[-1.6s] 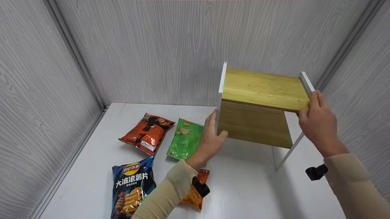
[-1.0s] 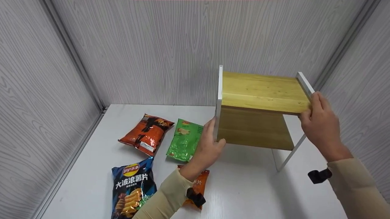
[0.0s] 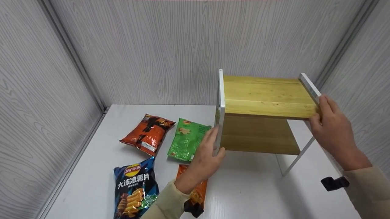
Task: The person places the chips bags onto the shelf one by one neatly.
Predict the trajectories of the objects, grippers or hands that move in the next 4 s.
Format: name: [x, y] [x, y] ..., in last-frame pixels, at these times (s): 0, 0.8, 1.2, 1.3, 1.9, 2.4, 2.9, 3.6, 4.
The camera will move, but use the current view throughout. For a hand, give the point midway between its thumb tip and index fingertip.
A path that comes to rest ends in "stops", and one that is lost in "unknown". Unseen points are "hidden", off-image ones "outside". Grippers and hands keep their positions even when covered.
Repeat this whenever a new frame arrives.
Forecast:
left hand: [219, 132] [220, 136] [216, 147] [213, 152] [200, 175] [199, 194] [200, 189] [202, 187] [197, 184]
right hand: [316, 101] [313, 100] [304, 96] [302, 96] [298, 102] [297, 102] unknown

